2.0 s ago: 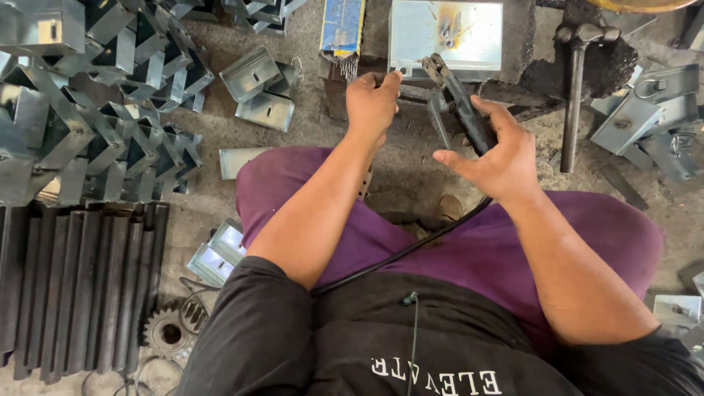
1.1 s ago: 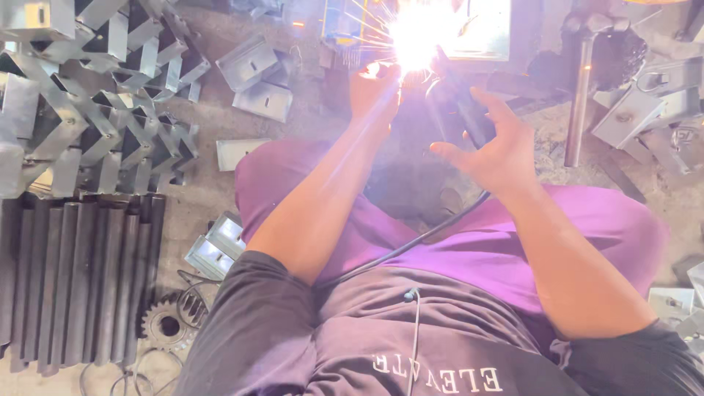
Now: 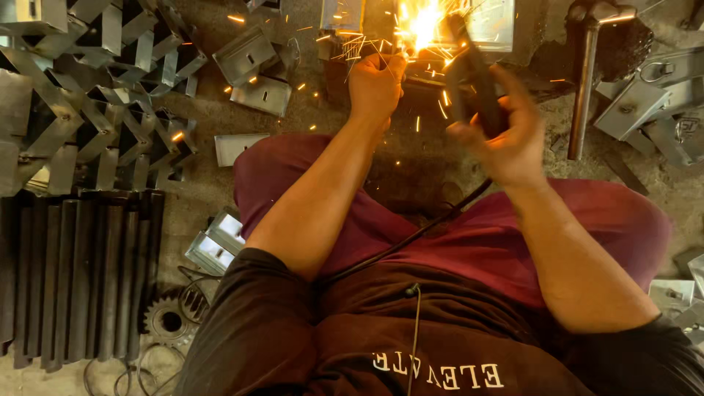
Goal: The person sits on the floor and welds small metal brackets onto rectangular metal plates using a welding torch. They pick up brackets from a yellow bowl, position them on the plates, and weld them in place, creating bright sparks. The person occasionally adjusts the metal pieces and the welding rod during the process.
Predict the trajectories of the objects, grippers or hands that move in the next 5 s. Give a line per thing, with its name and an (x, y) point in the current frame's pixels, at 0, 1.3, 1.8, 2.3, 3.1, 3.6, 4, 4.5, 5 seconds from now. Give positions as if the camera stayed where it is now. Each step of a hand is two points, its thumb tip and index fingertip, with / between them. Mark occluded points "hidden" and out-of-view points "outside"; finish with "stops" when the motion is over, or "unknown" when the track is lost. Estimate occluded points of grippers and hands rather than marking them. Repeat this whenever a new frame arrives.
black welding electrode holder: (475, 77) (420, 110) (426, 116) (430, 116) (429, 114) (433, 123) (457, 100) (593, 144) (610, 201)
short welding rod stub: hidden hidden hidden hidden hidden hidden hidden (605, 55) (607, 176)
left hand: (403, 54)/(402, 67) (328, 21)/(332, 22) (332, 14)/(338, 25) (336, 10)/(343, 20) (326, 14)/(331, 33) (326, 9)/(333, 22) (347, 17)/(344, 31) (360, 57)/(350, 59) (352, 94)/(334, 88)
right hand: (464, 123)/(495, 68) (414, 148)/(410, 100) (421, 143)/(420, 91) (428, 141)/(428, 90) (422, 152)/(421, 105) (428, 152)/(425, 102) (468, 136)/(465, 107) (617, 169)/(579, 134) (569, 194)/(625, 176)

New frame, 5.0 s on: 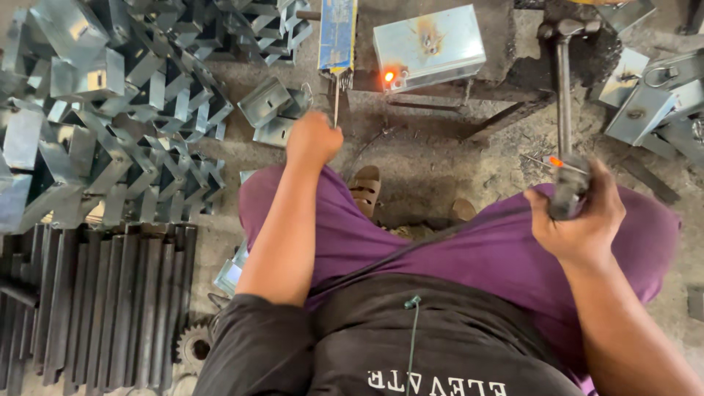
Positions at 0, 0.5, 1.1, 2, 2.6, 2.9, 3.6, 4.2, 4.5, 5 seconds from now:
black welding electrode holder: (570, 187) (610, 156) (540, 176) (556, 183) (592, 189) (633, 200) (639, 192) (701, 204) outside (590, 210)
rectangular galvanized metal box: (430, 47) (430, 47) (430, 47) (430, 47) (430, 47) (434, 64) (438, 38) (433, 49) (441, 54) (432, 69)
long welding rod: (337, 101) (279, 177) (485, 176) (495, 187) (546, 148) (692, 52) (680, 41) outside (694, 74) (545, 107)
small square metal bracket: (398, 77) (398, 77) (398, 77) (398, 77) (398, 77) (399, 97) outside (481, 32) (486, 35) (474, 30)
left hand: (337, 127)/(322, 124) (231, 201)/(227, 204) (444, 204)/(440, 197) (453, 211)/(433, 205) (505, 158)/(483, 146) (507, 122)/(521, 60) (435, 112)/(474, 79) (392, 92)/outside (388, 80)/outside (400, 103)/(389, 26)
right hand: (532, 186)/(577, 162) (574, 175)/(604, 158) (522, 198)/(541, 165) (528, 201)/(550, 163) (589, 193)/(587, 173) (682, 184)/(642, 188) (683, 179)/(647, 177) outside (668, 189)/outside (541, 216)/(623, 179)

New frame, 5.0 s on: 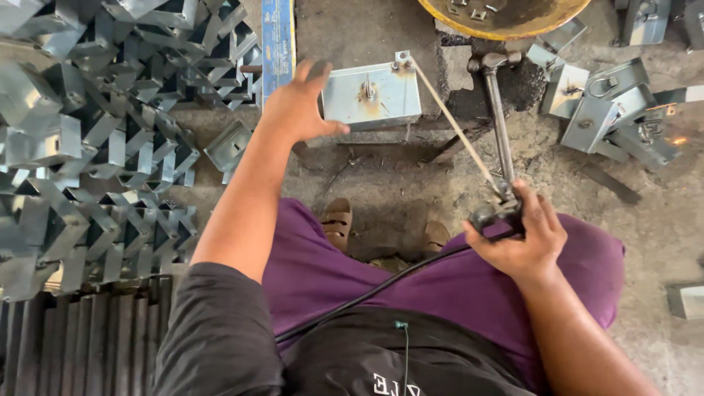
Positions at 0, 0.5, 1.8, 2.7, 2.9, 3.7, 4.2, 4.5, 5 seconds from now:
black welding electrode holder: (504, 209) (493, 204) (480, 196) (491, 194) (497, 189) (518, 192) (483, 189) stops
rectangular galvanized metal box: (371, 96) (357, 90) stops
long welding rod: (454, 123) (443, 124) (435, 123) (445, 119) (456, 119) (447, 114) (403, 126) stops
small square metal bracket: hidden hidden hidden hidden (289, 117) (283, 129) (299, 130) stops
left hand: (343, 128)/(325, 64) (330, 126)/(321, 121) (316, 125)/(316, 109) (308, 116)/(309, 106) (312, 112)/(310, 105) (324, 123)/(322, 117) (335, 120)/(340, 129) stops
right hand: (469, 218)/(523, 179) (459, 213)/(504, 173) (450, 206)/(491, 170) (456, 203)/(499, 164) (460, 203)/(511, 164) (482, 214)/(544, 165) (447, 223)/(508, 167) stops

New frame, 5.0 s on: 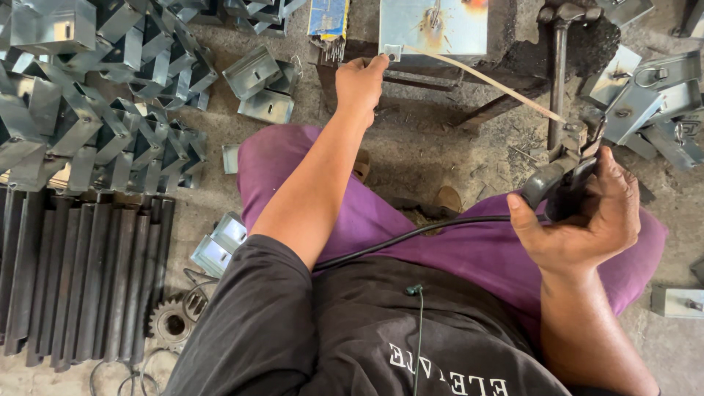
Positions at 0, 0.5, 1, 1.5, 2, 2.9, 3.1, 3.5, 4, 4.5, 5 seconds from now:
black welding electrode holder: (570, 174) (572, 172) (572, 167) (571, 171) (613, 169) (381, 203) (381, 196) (383, 186) (378, 187) (377, 186) (544, 135)
long welding rod: (493, 82) (497, 81) (499, 78) (499, 80) (610, 60) (365, 106) (367, 102) (374, 105) (365, 99) (364, 99) (501, 46)
small square metal bracket: (393, 53) hidden hidden hidden (419, 47) stops
left hand: (386, 55)/(381, 71) (383, 54)/(381, 70) (383, 54)/(378, 68) (385, 54)/(384, 63) (390, 51)/(391, 61) (438, 168)/(441, 144) (440, 168)/(441, 145) (445, 165)/(446, 140) (448, 162)/(451, 137) (448, 159)/(453, 134) (441, 163)/(445, 133)
right hand: (509, 201)/(599, 155) (512, 198)/(612, 155) (512, 195)/(610, 154) (519, 197)/(608, 149) (541, 198)/(653, 148) (379, 238)/(391, 169) (378, 230)/(390, 160) (379, 224)/(391, 154) (378, 224)/(386, 155) (375, 221)/(383, 152) (481, 163)/(541, 118)

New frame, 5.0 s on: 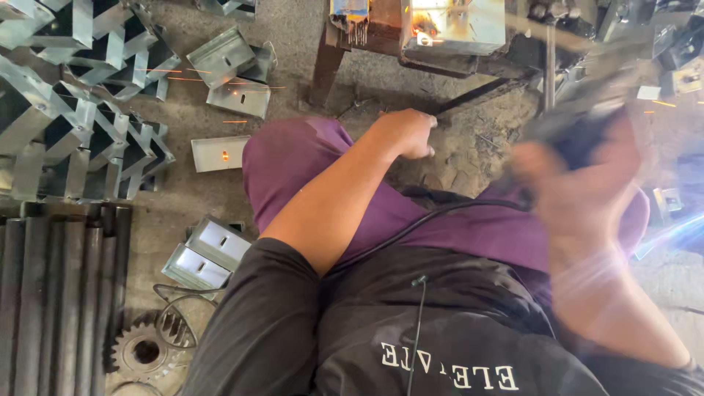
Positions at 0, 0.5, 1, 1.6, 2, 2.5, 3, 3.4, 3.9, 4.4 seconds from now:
black welding electrode holder: (583, 121) (436, 186) (446, 182) (445, 183) (448, 181) (659, 149) (632, 246) (535, 277) (511, 299) (494, 317)
rectangular galvanized metal box: (454, 24) (454, 24) (454, 24) (454, 24) (454, 24) (454, 24) (454, 24) (526, 33) (584, 182) hidden
long welding rod: (544, 33) (423, 85) (435, 89) (441, 91) (445, 94) hidden hidden hidden (557, 258) hidden
small square metal bracket: (425, 40) (425, 40) (425, 40) (425, 40) (425, 40) (425, 40) (425, 40) (471, 58) hidden hidden
left hand: (428, 155)/(430, 126) (424, 155)/(427, 131) (424, 152)/(432, 120) (435, 151)/(435, 126) (434, 146)/(435, 123) (433, 139)/(432, 115) (435, 52)/(436, 57) (449, 21)/(444, 32) (514, 159)/(500, 163) (691, 75)/(679, 69)
right hand: (520, 149)/(575, 105) (424, 211)/(457, 153) (432, 211)/(459, 149) (435, 212)/(461, 150) (435, 213)/(463, 148) (615, 166)/(664, 135) (663, 248)/(641, 242) (538, 276)/(529, 273) (517, 296)/(508, 294) (500, 309)/(496, 308)

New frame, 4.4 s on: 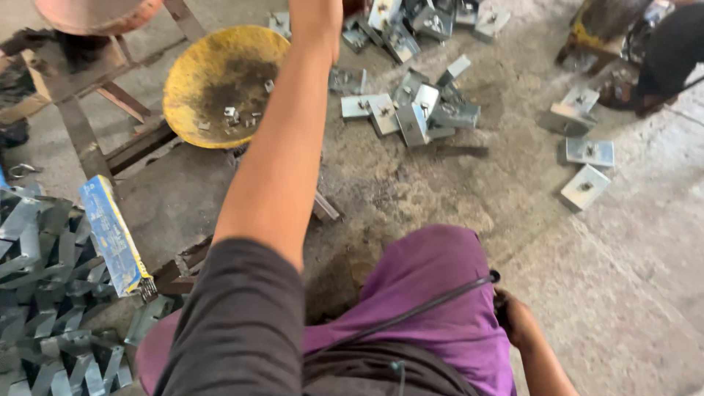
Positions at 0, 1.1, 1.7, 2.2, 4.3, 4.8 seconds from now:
black welding electrode holder: (499, 299) (530, 312) (577, 317) (612, 327) (470, 242) (468, 244)
left hand: (353, 49)/(347, 49) (277, 256)/(276, 244) (362, 335)/(362, 314) (396, 376)/(401, 354) unknown
right hand: (499, 286)/(492, 291) (531, 289)/(518, 291) (602, 305)/(594, 300) (649, 329)/(649, 325) (489, 251)/(494, 243) (485, 253)/(490, 245)

